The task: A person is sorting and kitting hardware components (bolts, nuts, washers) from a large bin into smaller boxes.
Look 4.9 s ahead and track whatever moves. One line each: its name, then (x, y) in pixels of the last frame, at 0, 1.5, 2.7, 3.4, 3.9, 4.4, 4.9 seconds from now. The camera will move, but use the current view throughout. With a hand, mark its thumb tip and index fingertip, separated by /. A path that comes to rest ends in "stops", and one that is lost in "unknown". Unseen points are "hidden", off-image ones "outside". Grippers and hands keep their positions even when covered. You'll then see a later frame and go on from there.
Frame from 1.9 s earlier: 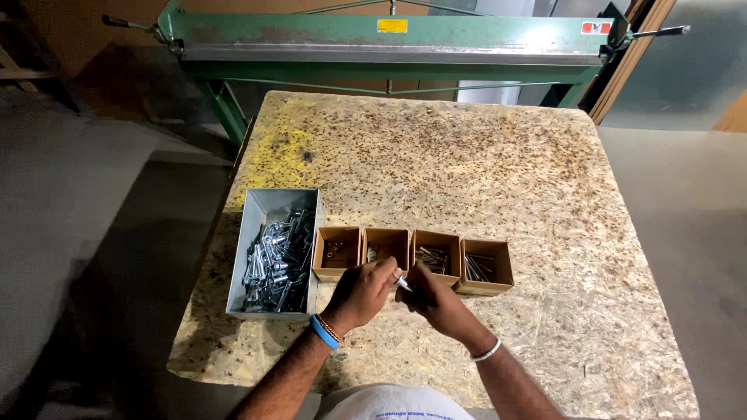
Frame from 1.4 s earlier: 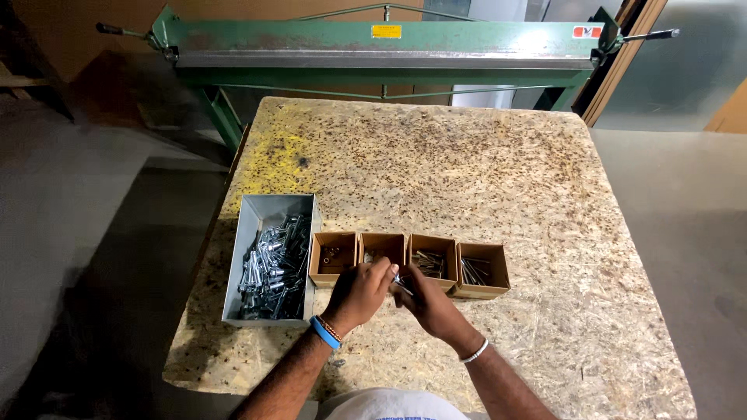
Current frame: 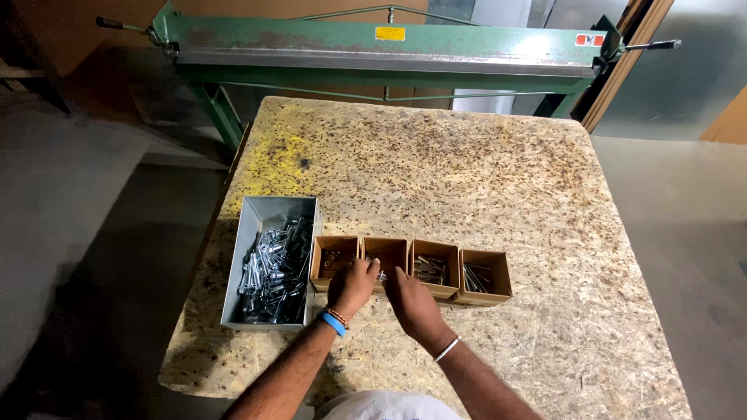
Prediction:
silver sleeve anchor bolt: (384, 276) (448, 310) hidden hidden hidden hidden hidden
silver sleeve anchor bolt: hidden hidden hidden (346, 331) (370, 318) (402, 298) (408, 283)
left hand: (377, 262)/(373, 287) (424, 307)/(430, 302) (281, 276)/(277, 268) (340, 321)/(336, 315) (361, 309)/(354, 314) (399, 282)/(387, 297) (406, 265)/(396, 288)
right hand: (388, 290)/(391, 276) (448, 317)/(452, 302) (427, 303)/(421, 296) (365, 325)/(354, 310) (367, 322)/(367, 321) (402, 307)/(397, 286) (409, 288)/(400, 286)

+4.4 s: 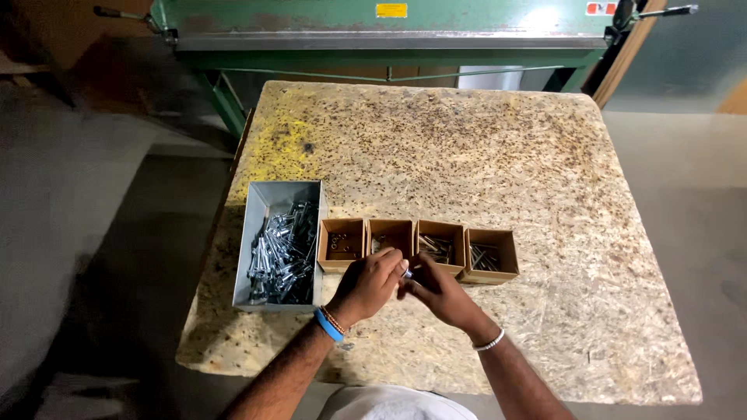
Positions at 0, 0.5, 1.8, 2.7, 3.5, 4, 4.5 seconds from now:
silver sleeve anchor bolt: (409, 275) (414, 261) (411, 258) (479, 247) hidden hidden hidden
left hand: (405, 259)/(393, 275) (412, 244)/(403, 266) (375, 254)/(370, 256) (327, 245)/(331, 248) (289, 258)/(284, 256) (389, 277)/(385, 274) (392, 268)/(385, 274)
right hand: (409, 285)/(403, 265) (415, 266)/(406, 264) (414, 271)/(410, 259) (486, 244)/(493, 233) (435, 268)/(435, 251) (405, 282)/(394, 290) (398, 287)/(398, 278)

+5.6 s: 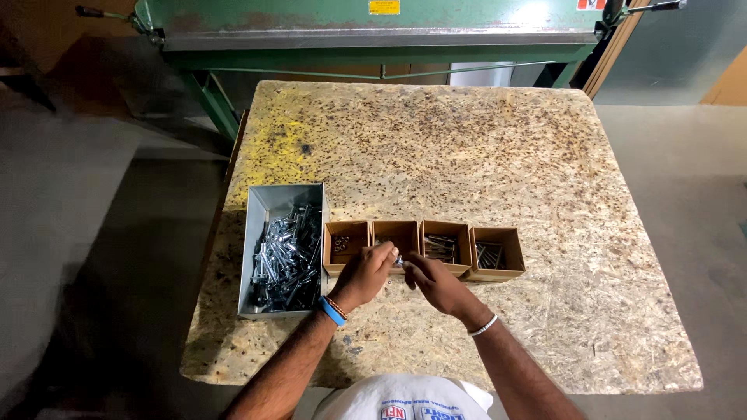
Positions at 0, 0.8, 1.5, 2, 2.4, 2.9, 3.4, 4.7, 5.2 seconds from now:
silver sleeve anchor bolt: (403, 262) (410, 253) (423, 292) (505, 243) hidden hidden hidden hidden hidden
silver sleeve anchor bolt: hidden hidden hidden hidden hidden (306, 278) (396, 285) (368, 241) (373, 239)
left hand: (393, 251)/(390, 266) (356, 243)/(348, 241) (410, 286)/(409, 277) (414, 261)/(415, 254) (295, 285)/(295, 281) (308, 283)/(308, 277) (388, 285)/(391, 278) (360, 228)/(359, 251) (366, 225)/(356, 253)
right hand: (406, 274)/(404, 266) (408, 263)/(407, 253) (416, 295)/(415, 275) (507, 253)/(507, 250) (463, 259)/(469, 240) (416, 296)/(413, 273) (405, 283)/(400, 299) (370, 242)/(368, 242) (376, 246)/(372, 243)

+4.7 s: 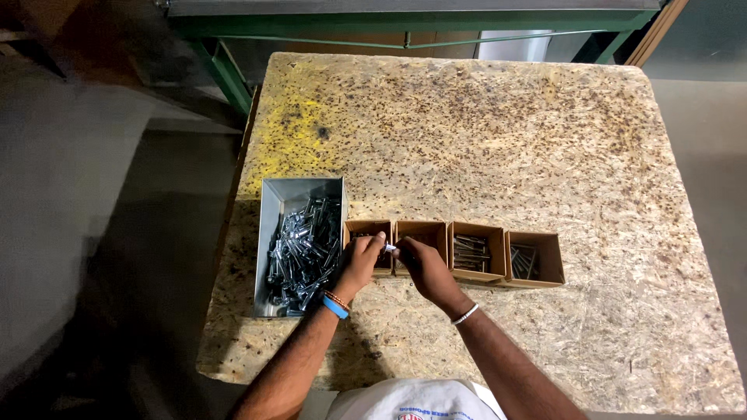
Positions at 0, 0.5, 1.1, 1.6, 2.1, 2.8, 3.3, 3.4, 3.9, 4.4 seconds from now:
silver sleeve anchor bolt: (391, 249) (397, 248) (417, 249) (437, 275) (532, 272) hidden hidden hidden hidden hidden
silver sleeve anchor bolt: hidden hidden hidden hidden hidden hidden hidden hidden (405, 301) (415, 287)
left hand: (382, 234)/(380, 257) (390, 231)/(377, 262) (377, 246)/(366, 240) (423, 267)/(418, 261) (450, 250)/(450, 236) (316, 272)/(303, 266) (312, 271)/(297, 257) (313, 267)/(290, 252) (402, 299)/(398, 298) (403, 285)/(396, 295)
right hand: (394, 252)/(391, 251) (400, 256)/(395, 252) (416, 259)/(419, 241) (433, 281)/(427, 269) (537, 284)/(539, 273) (496, 273)/(494, 254) (485, 276)/(480, 264) (483, 277)/(478, 265) (415, 308)/(399, 297) (421, 296)/(425, 301)

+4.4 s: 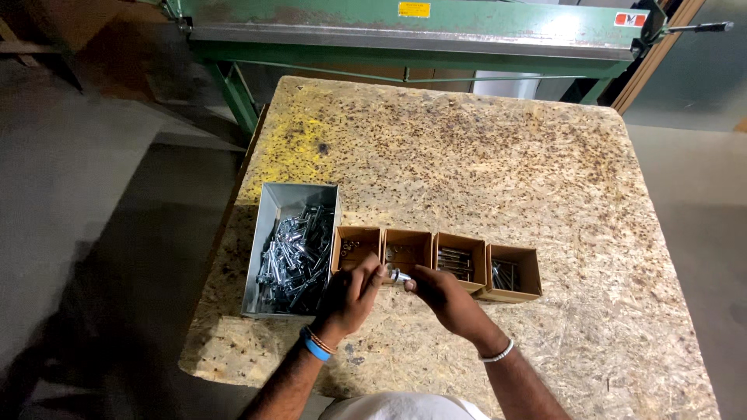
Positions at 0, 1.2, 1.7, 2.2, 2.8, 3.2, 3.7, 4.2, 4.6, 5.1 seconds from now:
silver sleeve anchor bolt: (400, 276) (383, 267) (387, 263) (393, 263) (416, 259) (428, 285) (477, 304) (519, 257) hidden hidden
left hand: (389, 271)/(382, 283) (371, 251)/(363, 279) (375, 251)/(374, 271) (382, 237)/(374, 265) (376, 250)/(367, 255) (420, 282)/(415, 274) (467, 294)/(469, 287) (401, 263)/(401, 265) (314, 267)/(309, 263) (316, 261)/(314, 264)
right hand: (405, 286)/(409, 292) (387, 273)/(384, 271) (389, 272)/(386, 265) (394, 273)/(395, 265) (414, 267)/(415, 255) (426, 292)/(421, 281) (471, 312)/(484, 290) (516, 267)/(519, 262) (465, 289)/(468, 270) (432, 294)/(434, 282)

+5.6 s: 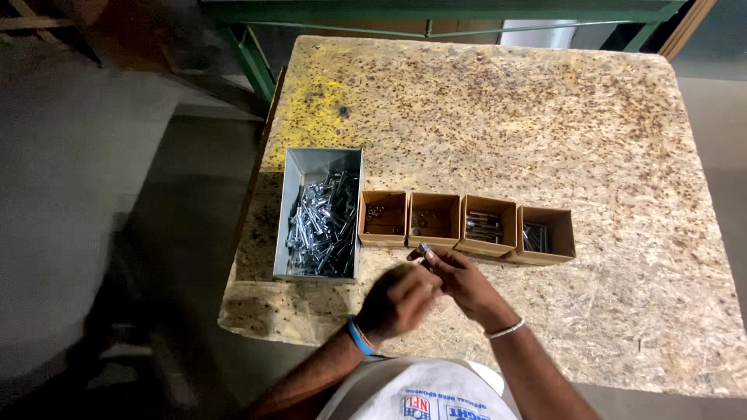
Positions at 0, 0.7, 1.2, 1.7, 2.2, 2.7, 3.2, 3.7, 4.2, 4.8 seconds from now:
silver sleeve anchor bolt: (425, 253) (427, 247) (425, 237) (417, 232) (419, 233) (449, 221) (473, 253) (528, 231) hidden hidden
left hand: (439, 293)/(437, 284) (419, 238)/(414, 246) (411, 231)/(414, 235) (412, 218)/(405, 240) (412, 210)/(403, 238) (393, 226)/(386, 216) (466, 246)/(465, 243) (401, 220)/(403, 225) (341, 232)/(341, 230) (403, 257)/(403, 242)
right hand: (426, 250)/(419, 263) (433, 256)/(426, 252) (430, 251)/(427, 247) (417, 241)/(418, 234) (421, 243)/(421, 227) (443, 226)/(445, 213) (476, 265)/(477, 243) (533, 230)/(542, 217) (464, 241)/(461, 225) (407, 262)/(401, 245)

